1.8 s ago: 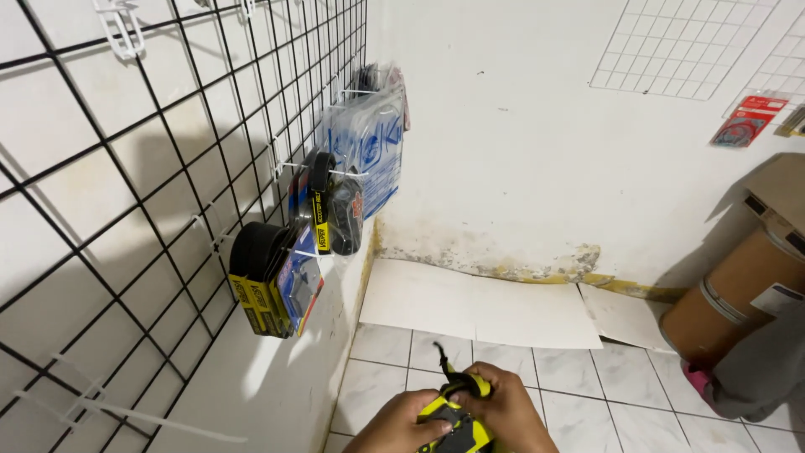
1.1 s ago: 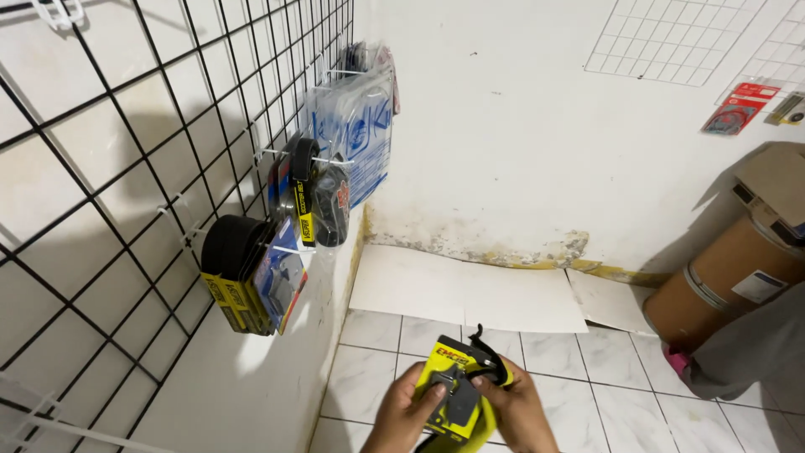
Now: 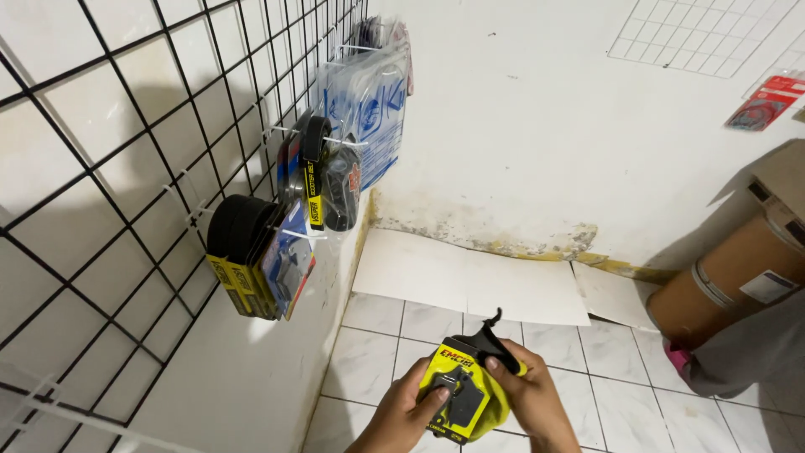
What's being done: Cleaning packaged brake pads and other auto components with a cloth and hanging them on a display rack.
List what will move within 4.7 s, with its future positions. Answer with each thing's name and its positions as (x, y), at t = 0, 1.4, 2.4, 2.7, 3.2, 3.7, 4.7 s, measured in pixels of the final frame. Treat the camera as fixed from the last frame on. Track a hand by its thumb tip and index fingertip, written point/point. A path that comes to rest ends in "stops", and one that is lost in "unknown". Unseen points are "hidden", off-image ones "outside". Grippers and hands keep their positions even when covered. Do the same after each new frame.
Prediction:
yellow packaged brake pads: (455, 391) (464, 415) (468, 427) (465, 420) (454, 402) (452, 395) (458, 402)
yellow and dark gray cloth: (496, 377) (498, 402) (472, 383) (480, 379) (494, 396) (499, 393) (495, 389)
left hand: (441, 392)/(446, 369) (456, 416)/(459, 390) (453, 424)/(461, 395) (453, 419)/(459, 392) (449, 404)/(454, 383) (441, 399)/(445, 374) (447, 406)/(450, 376)
right hand: (487, 361)/(476, 348) (484, 369)/(481, 380) (461, 393)/(465, 380) (456, 374)/(469, 378) (474, 368)/(477, 372) (490, 380)/(482, 382) (478, 385)/(479, 371)

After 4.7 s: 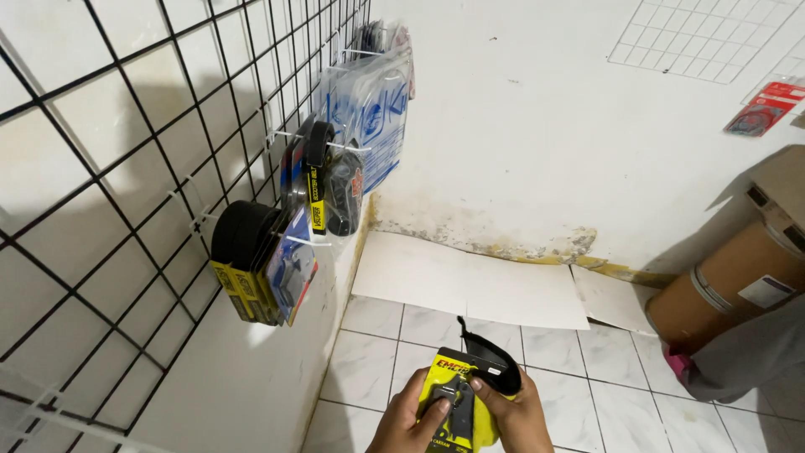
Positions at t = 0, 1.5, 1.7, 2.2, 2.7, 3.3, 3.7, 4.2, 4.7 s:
yellow packaged brake pads: (455, 401) (456, 384) (460, 388) (465, 373) (467, 369) (462, 365) (468, 369) (454, 388) (466, 368)
yellow and dark gray cloth: (492, 388) (493, 400) (496, 384) (489, 380) (491, 375) (496, 392) (512, 405) (494, 404) (499, 392)
left hand: (445, 405)/(447, 375) (446, 389)/(450, 374) (452, 392)/(456, 376) (457, 378)/(460, 349) (460, 376)/(465, 351) (458, 373)/(464, 351) (456, 368)/(461, 347) (438, 390)/(443, 363) (455, 373)/(429, 320)
right hand: (475, 384)/(476, 369) (484, 391)/(480, 377) (484, 378)/(482, 366) (467, 367)/(491, 330) (479, 377)/(504, 323) (478, 392)/(515, 318) (504, 388)/(498, 381) (481, 402)/(476, 377) (500, 369)/(491, 359)

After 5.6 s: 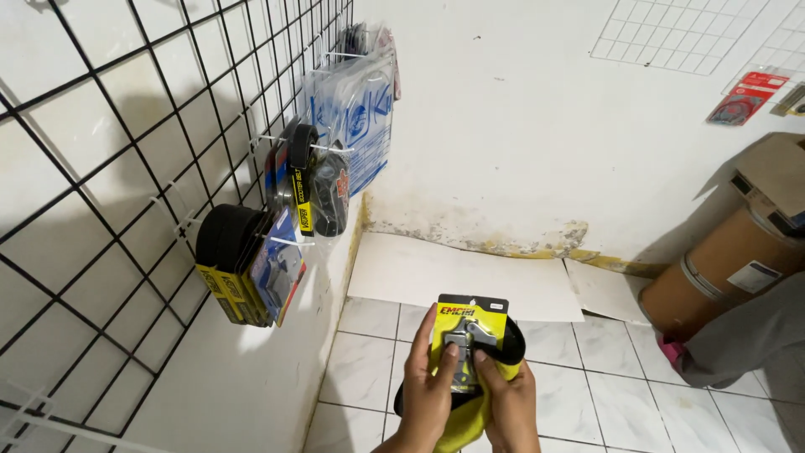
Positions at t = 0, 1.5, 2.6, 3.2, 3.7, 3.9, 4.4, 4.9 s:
yellow packaged brake pads: (468, 344) (454, 313) (469, 315) (467, 333) (484, 344) (483, 343) (474, 345) (477, 350)
left hand: (456, 349)/(436, 308) (440, 324)/(420, 281) (452, 338)/(447, 304) (456, 358)/(451, 323) (471, 365)/(462, 326) (470, 367)/(460, 326) (456, 352)/(438, 299) (461, 364)/(447, 311)
right hand: (478, 362)/(481, 347) (488, 394)/(487, 375) (512, 401)/(496, 371) (468, 384)/(485, 360) (489, 375)/(506, 353) (488, 374)/(502, 351) (494, 386)/(492, 364) (498, 370)/(498, 352)

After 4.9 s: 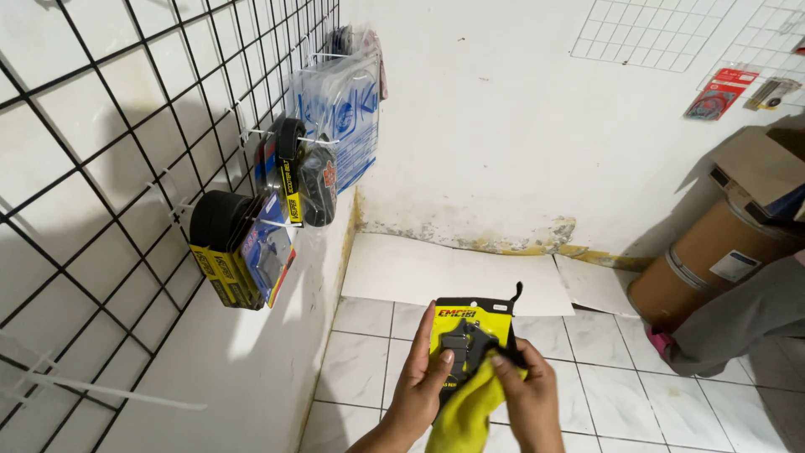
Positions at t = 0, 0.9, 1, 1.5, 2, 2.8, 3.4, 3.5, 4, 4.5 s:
yellow and dark gray cloth: (473, 400) (532, 366) (523, 346) (467, 392) (477, 368) (466, 372) (460, 359) (448, 360) (462, 360) (447, 359)
left hand: (453, 358)/(437, 306) (438, 350)/(436, 316) (443, 350)/(439, 314) (430, 345)/(451, 319) (413, 341)/(434, 315) (414, 346)/(430, 318) (416, 347)/(438, 320) (410, 342)/(431, 313) (419, 349)/(442, 323) (407, 345)/(427, 320)
right hand: (490, 363)/(490, 345) (575, 375)/(550, 343) (542, 379)/(526, 329) (465, 371)/(489, 317) (507, 356)/(492, 318) (485, 385)/(480, 366) (449, 395)/(451, 358) (437, 404)/(440, 365) (457, 395)/(459, 356) (438, 409)/(437, 373)

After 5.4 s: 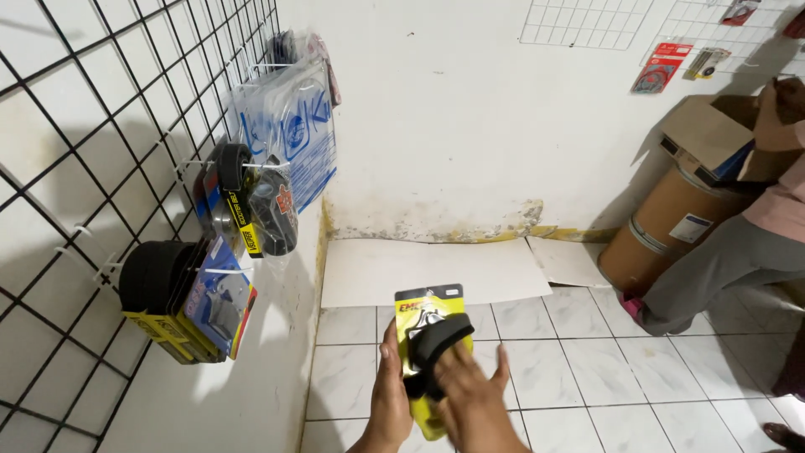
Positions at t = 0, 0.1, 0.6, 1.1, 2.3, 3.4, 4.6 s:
yellow and dark gray cloth: (433, 355) (435, 352) (436, 351) (431, 351) (448, 381) (453, 378) (443, 373)
left hand: (383, 353)/(403, 320) (388, 354)/(408, 320) (386, 353)/(410, 317) (381, 351)/(402, 319) (387, 347)/(396, 311) (430, 358)/(408, 313) (413, 355)/(411, 323)
right hand: (442, 401)/(434, 356) (429, 402)/(425, 363) (435, 384)/(436, 345) (428, 397)/(427, 357) (457, 392)/(457, 354) (456, 395)/(456, 356) (441, 409)/(445, 367)

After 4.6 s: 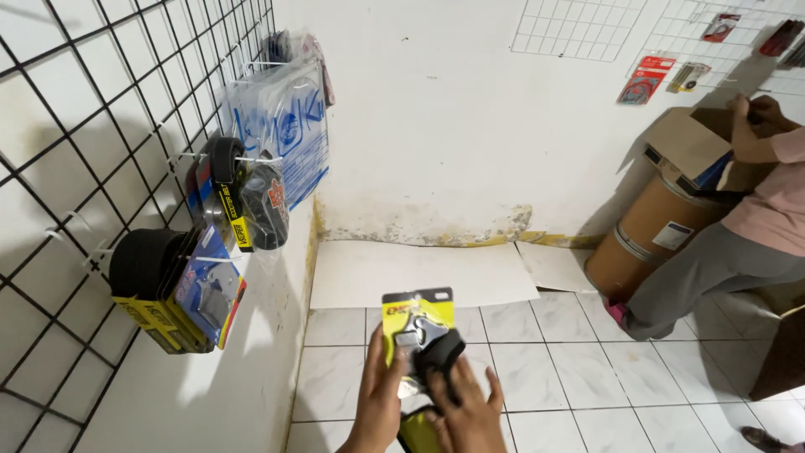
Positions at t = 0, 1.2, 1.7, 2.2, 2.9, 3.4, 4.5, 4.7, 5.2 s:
yellow packaged brake pads: (419, 341) (449, 354) (444, 354) (439, 350) (440, 348) (426, 338) (423, 349) (424, 338) (428, 342)
yellow and dark gray cloth: (431, 375) (447, 344) (442, 343) (441, 353) (435, 351) (439, 373) (435, 372) (431, 370) (436, 343)
left hand: (403, 356)/(401, 324) (406, 368)/(428, 332) (407, 373)/(422, 331) (400, 371)/(414, 330) (404, 370)/(417, 326) (403, 356)/(406, 318) (387, 357)/(436, 346) (386, 350)/(435, 343) (391, 368)/(409, 349)
right hand: (429, 411)/(434, 370) (431, 381)/(433, 340) (432, 377)/(434, 341) (432, 390)/(430, 360) (425, 391)/(423, 356) (435, 366)/(450, 323) (418, 413)/(414, 389) (401, 416)/(408, 377) (381, 403)/(405, 350)

